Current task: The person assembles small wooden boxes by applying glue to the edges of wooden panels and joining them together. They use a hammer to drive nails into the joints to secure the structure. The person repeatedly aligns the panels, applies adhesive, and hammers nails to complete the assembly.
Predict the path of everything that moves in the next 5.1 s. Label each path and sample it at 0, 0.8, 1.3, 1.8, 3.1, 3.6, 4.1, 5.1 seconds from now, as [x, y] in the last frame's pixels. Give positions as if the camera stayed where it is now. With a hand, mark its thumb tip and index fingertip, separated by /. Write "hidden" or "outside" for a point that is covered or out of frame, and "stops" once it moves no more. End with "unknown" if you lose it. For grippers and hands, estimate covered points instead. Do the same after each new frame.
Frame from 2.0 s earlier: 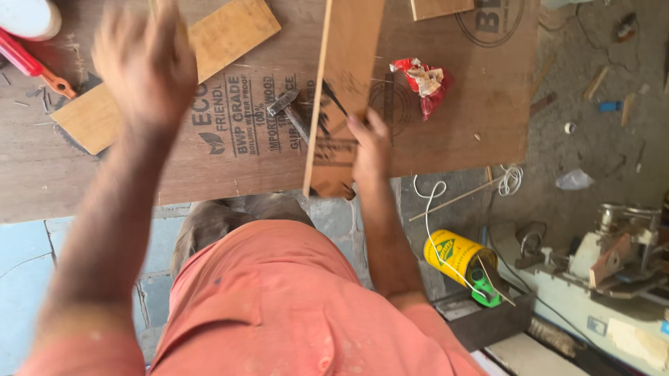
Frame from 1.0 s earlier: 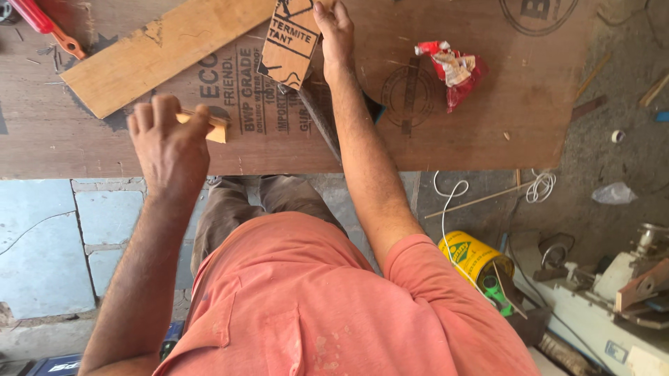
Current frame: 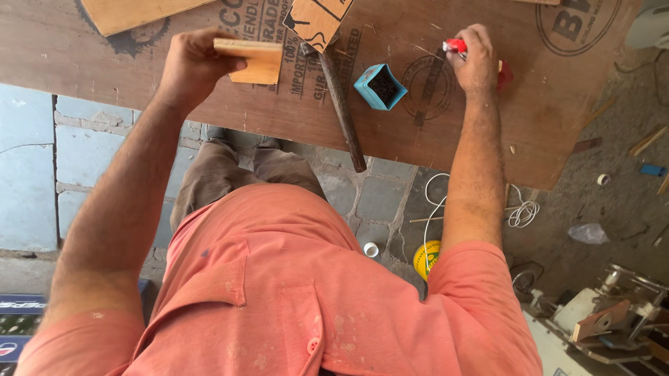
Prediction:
small plywood piece: [252, 60] [269, 111] [237, 125] [220, 116] [240, 126] [232, 122] [235, 125] [239, 122]
red and white glue pouch: [483, 63] [302, 214] [261, 218] [250, 216] [250, 218] [237, 224] [271, 210] [288, 203]
left hand: [244, 64]/[243, 47] [266, 122]/[259, 111] [248, 134]/[239, 125] [245, 130]/[235, 127] [251, 137]/[240, 129] [253, 135]/[240, 130] [242, 139]/[233, 135] [242, 136]/[235, 129]
right hand: [449, 55]/[459, 41] [323, 155]/[337, 130] [274, 137]/[289, 135] [278, 148]/[272, 140] [299, 148]/[305, 137] [281, 155]/[283, 139] [314, 145]/[314, 129] [334, 132]/[343, 117]

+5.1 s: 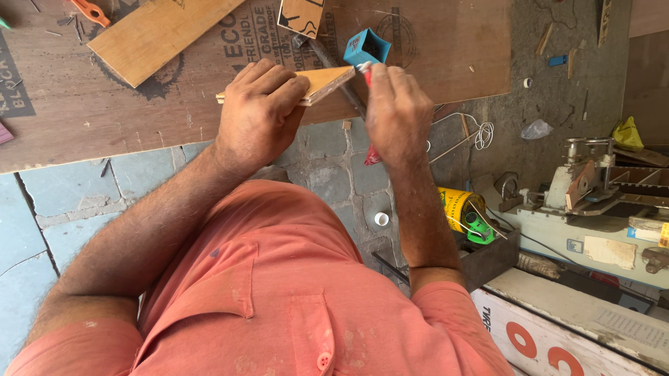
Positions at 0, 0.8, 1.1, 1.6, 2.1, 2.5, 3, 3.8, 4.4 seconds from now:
long plywood panel with black termite print: [301, 14] [301, 14] [301, 14] outside [361, 38] [331, 17] [323, 18] [334, 0] outside
small plywood piece: [303, 85] [295, 71] [288, 72] [281, 66] [304, 93] [292, 90] [290, 93] [295, 101] [304, 105]
red and white glue pouch: [373, 125] [423, 43] [431, 25] stops
left hand: [304, 100]/[303, 90] [288, 83]/[289, 64] [283, 84]/[282, 68] [274, 71]/[273, 58] [299, 95]/[300, 87] [296, 98]/[295, 90] [296, 101]/[302, 88] [300, 108]/[301, 95] [304, 112]/[304, 99]
right hand: [372, 80]/[378, 64] [404, 20]/outside [359, 6]/outside outside [380, 71]/[368, 58] [348, 37]/[337, 26] [338, 33]/[328, 21] [349, 36]/[338, 25] [362, 42]/[354, 29]

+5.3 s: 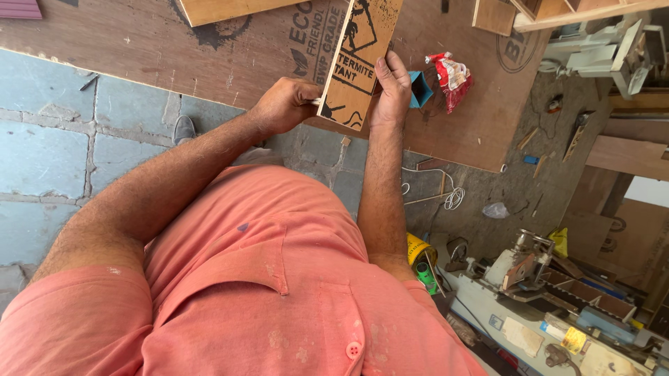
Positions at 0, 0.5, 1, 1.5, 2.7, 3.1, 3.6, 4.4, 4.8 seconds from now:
long plywood panel with black termite print: [364, 37] [361, 47] [354, 56] [333, 63] [350, 32] [339, 52] stops
small plywood piece: [315, 101] [310, 104] [332, 103] [330, 94] [321, 93] [319, 98] [319, 97] [329, 94] [330, 94]
left hand: [320, 111]/[331, 98] [321, 114]/[328, 100] [329, 87]/[317, 76] [320, 72]/[318, 64] [313, 60]/[301, 35] [312, 63]/[302, 40] [309, 62]/[298, 43] [316, 66]/[307, 46] [318, 65]/[311, 49]
right hand: [382, 60]/[377, 47] [385, 60]/[381, 48] [368, 104]/[363, 93] [335, 111]/[334, 90] [347, 91]/[367, 58] [342, 90]/[364, 59] [344, 91]/[358, 66] [410, 80]/[412, 75] [403, 76]/[399, 71]

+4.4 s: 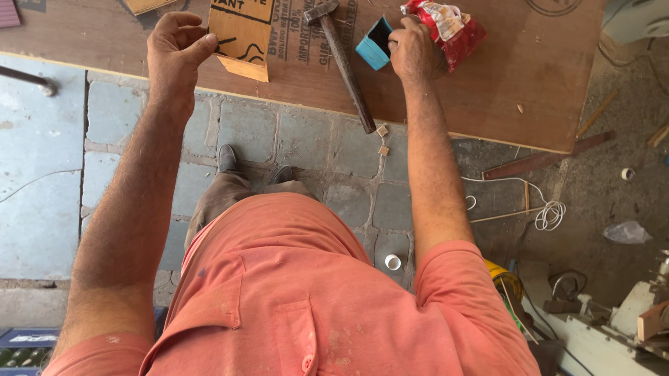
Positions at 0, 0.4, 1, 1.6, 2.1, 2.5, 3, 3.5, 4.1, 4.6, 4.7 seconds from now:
long plywood panel with black termite print: [240, 23] [240, 23] [239, 15] outside outside outside outside outside outside outside outside
small plywood piece: [246, 69] [247, 68] [239, 67] [224, 63] [207, 62] [199, 52] [201, 49] [205, 52] stops
small steel nail: hidden hidden hidden [355, 5] [278, 20] [207, 33] [201, 29] [201, 32] [210, 31] [220, 35] [220, 34]
left hand: [212, 38]/[200, 20] [214, 37]/[203, 22] [214, 34]/[202, 21] [202, 28]/[198, 31] [211, 48]/[197, 43] [225, 49]/[190, 21] [224, 45]/[194, 19] [229, 46]/[199, 22] [224, 38]/[218, 32] [219, 37]/[217, 32] [218, 36]/[216, 31]
right hand: [390, 45]/[390, 38] [390, 45]/[383, 40] [388, 45]/[385, 45] [362, 5]/outside [197, 21]/[191, 16] [212, 19]/[207, 13] [206, 19]/[201, 13] [208, 22]/[202, 15] [205, 24]/[198, 17] [275, 7]/outside [329, 41]/[336, 25]

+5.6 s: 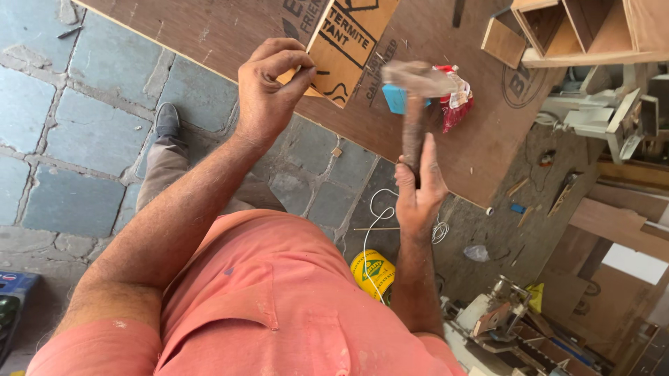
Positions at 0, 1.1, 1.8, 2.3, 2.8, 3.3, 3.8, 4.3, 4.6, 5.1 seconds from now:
hammer with wooden handle: [414, 127] [352, 120] [352, 124] [354, 125] [357, 127] [352, 124] [371, 131] [353, 126] [362, 126] [382, 125]
left hand: [313, 69]/[312, 64] [312, 72]/[313, 68] [307, 85]/[302, 41] [279, 98]/[280, 45] [342, 44]/[342, 32] [341, 44]/[339, 40] [342, 43]/[341, 37] [340, 43]/[339, 40] [340, 44]/[341, 38] [342, 40]/[343, 36]
right hand: [401, 164]/[435, 137] [360, 163]/[378, 132] [356, 165]/[371, 132] [355, 166]/[373, 134] [355, 165]/[372, 134] [352, 166]/[371, 139] [361, 167]/[384, 144] [352, 165]/[374, 137] [353, 166]/[370, 137] [371, 159]/[396, 128]

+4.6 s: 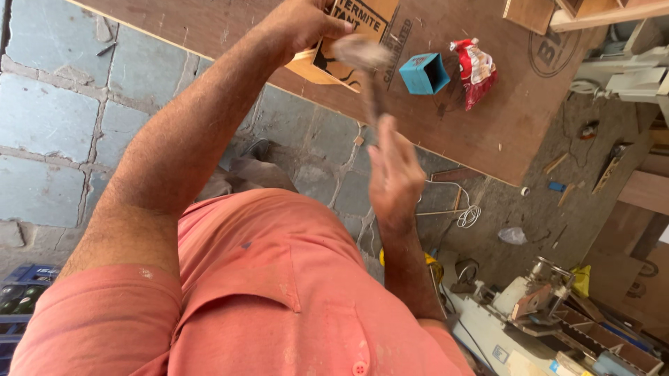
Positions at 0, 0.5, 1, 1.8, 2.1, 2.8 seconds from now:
long plywood panel with black termite print: [362, 19] [367, 12] [359, 55] stops
hammer with wooden handle: [372, 100] [395, 100] [394, 99] [422, 104] stops
left hand: [350, 28]/[351, 24] [352, 24]/[353, 20] [330, 82]/[324, 41] [320, 70]/[328, 58] [342, 78]/[345, 61] [321, 90]/[335, 67]
right hand: [369, 147]/[384, 116] [388, 141]/[411, 106] [373, 100]/[385, 77] [418, 72]/[418, 71] [410, 74]/[407, 72] [425, 74]/[424, 68]

